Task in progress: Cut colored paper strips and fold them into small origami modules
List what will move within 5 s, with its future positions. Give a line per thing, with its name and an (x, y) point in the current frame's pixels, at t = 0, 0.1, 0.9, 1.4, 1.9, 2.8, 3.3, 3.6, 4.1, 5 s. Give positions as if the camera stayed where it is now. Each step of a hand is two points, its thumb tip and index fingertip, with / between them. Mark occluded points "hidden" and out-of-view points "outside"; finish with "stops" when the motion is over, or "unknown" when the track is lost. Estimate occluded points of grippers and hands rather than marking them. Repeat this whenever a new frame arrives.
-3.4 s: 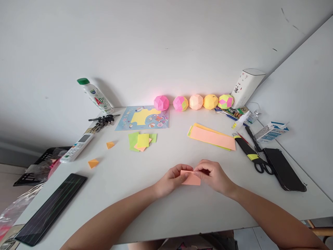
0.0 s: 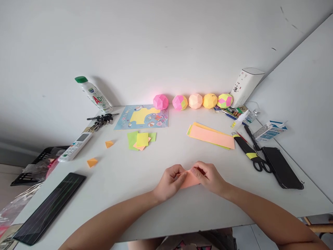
folded peach paper: (190, 178) (191, 178) (193, 174) (194, 173) (191, 168) (189, 166) (190, 173) (190, 172) (191, 169) (191, 173)
left hand: (188, 172)/(182, 179) (188, 172)/(183, 180) (193, 180)/(188, 185) (193, 179)/(191, 181) (189, 175)/(193, 173) (189, 173)/(191, 175) (185, 167)/(186, 176) (187, 170)/(187, 171) (190, 173)/(187, 173) (181, 169)/(185, 165)
right hand: (192, 169)/(194, 175) (193, 169)/(196, 177) (201, 165)/(200, 171) (202, 164)/(202, 170) (192, 177)/(192, 177) (198, 161)/(196, 160) (193, 168)/(194, 172) (194, 167)/(194, 172) (191, 177)/(190, 166) (200, 164)/(195, 169)

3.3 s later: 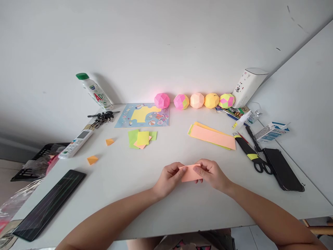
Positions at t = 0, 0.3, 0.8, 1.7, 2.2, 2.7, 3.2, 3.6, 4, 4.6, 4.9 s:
folded peach paper: (190, 173) (191, 172) (192, 169) (192, 173) (189, 167) (188, 167) (187, 173) (190, 184) (187, 179) (192, 184) (195, 183)
left hand: (186, 167)/(187, 176) (188, 170)/(188, 171) (191, 173)/(187, 173) (182, 169)/(185, 164) (189, 170)/(191, 170) (182, 164)/(189, 169) (185, 166)/(187, 170) (188, 178)/(189, 185) (183, 172)/(181, 182) (187, 179)/(186, 180) (186, 176)/(184, 179)
right hand: (194, 168)/(194, 172) (195, 167)/(195, 172) (192, 177)/(191, 166) (201, 165)/(196, 169) (199, 163)/(194, 156) (196, 166)/(193, 157) (194, 171)/(191, 165) (194, 180)/(194, 180) (200, 171)/(202, 172) (196, 180)/(199, 184) (201, 177)/(206, 180)

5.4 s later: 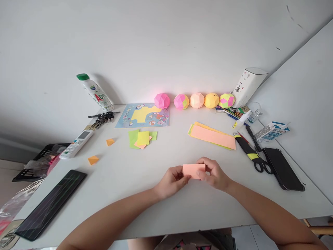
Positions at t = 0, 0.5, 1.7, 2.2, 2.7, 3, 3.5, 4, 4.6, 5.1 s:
folded peach paper: (194, 171) (195, 167) (136, 138) stops
peach paper strip: (213, 137) (213, 137) (213, 137) (212, 137) (176, 186) (182, 177) (187, 166) (189, 170) (188, 175) (188, 176)
left hand: (192, 176)/(191, 178) (192, 176)/(190, 180) (180, 162)/(183, 165) (180, 163)/(185, 162) (181, 159)/(191, 163) (183, 160)/(187, 159) (181, 157)/(186, 158) (186, 163)/(191, 162) (185, 164)/(187, 168) (185, 165)/(187, 168)
right hand: (197, 173)/(198, 173) (197, 176)/(201, 179) (215, 142)/(210, 141) (214, 140)/(211, 142) (196, 177)/(188, 179) (192, 182)/(185, 183) (193, 169)/(200, 178) (194, 165)/(199, 166) (193, 166)/(197, 172) (194, 166)/(196, 171)

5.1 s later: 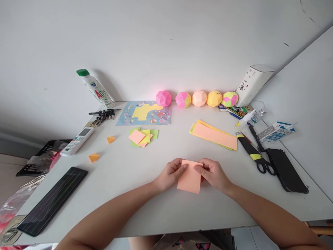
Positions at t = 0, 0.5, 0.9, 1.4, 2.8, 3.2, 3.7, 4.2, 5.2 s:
peach paper strip: (190, 176) (190, 177) (190, 177) (189, 178) (189, 177) (190, 192) (191, 193) (191, 189) (202, 166)
left hand: (186, 165)/(189, 167) (186, 164)/(189, 167) (187, 164)/(188, 168) (185, 163)/(187, 167) (186, 164)/(188, 166) (191, 174)/(192, 161) (191, 175)/(193, 165) (193, 176)/(195, 170) (188, 165)/(186, 172)
right hand: (195, 166)/(197, 171) (196, 166)/(197, 172) (196, 166)/(197, 172) (196, 167)/(197, 173) (196, 168)/(195, 170) (194, 172)/(193, 179) (194, 173)/(191, 180) (196, 170)/(198, 180) (210, 152)/(210, 159)

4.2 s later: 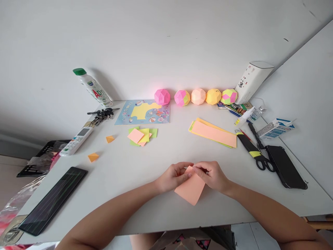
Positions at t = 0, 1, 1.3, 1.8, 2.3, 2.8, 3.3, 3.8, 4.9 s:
peach paper strip: (191, 186) (201, 164) (198, 167) (199, 164) (199, 164) (198, 165) (195, 182) (197, 195) (199, 185)
left hand: (192, 173)/(195, 168) (188, 163)/(186, 170) (192, 167)/(192, 176) (195, 171)/(191, 177) (197, 180)/(195, 186) (195, 178)/(199, 176) (185, 172)/(178, 172) (187, 184)/(184, 183) (191, 171)/(186, 172)
right hand: (195, 168)/(197, 177) (209, 150)/(210, 157) (209, 152)/(211, 162) (211, 150)/(211, 159) (211, 151)/(210, 159) (213, 151)/(211, 158) (201, 162)/(198, 156) (196, 179)/(195, 181) (199, 169)/(201, 174)

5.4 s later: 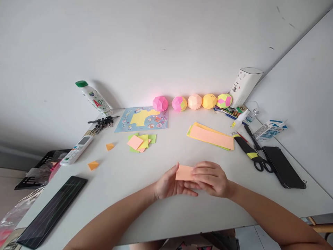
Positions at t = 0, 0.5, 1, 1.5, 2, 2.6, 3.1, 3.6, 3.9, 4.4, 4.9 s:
peach paper strip: (186, 173) (186, 174) (187, 176) (189, 183) (189, 184) (190, 183) (190, 178) (194, 160) (183, 176) (188, 183) (189, 185)
left hand: (180, 161)/(197, 174) (188, 173)/(196, 167) (187, 172)/(198, 169) (190, 175)/(202, 184) (190, 173)/(202, 186) (190, 177)/(199, 182) (190, 178)/(198, 179) (176, 160)/(199, 178) (182, 165)/(195, 167) (184, 169)/(201, 183) (194, 185)/(203, 195)
right hand: (199, 181)/(194, 183) (196, 172)/(195, 176) (195, 171)/(193, 174) (194, 175)/(189, 177) (194, 176)/(189, 179) (194, 177)/(193, 182) (194, 172)/(195, 177) (207, 166)/(203, 167) (193, 189)/(191, 195) (194, 177)/(191, 181) (192, 178)/(187, 180)

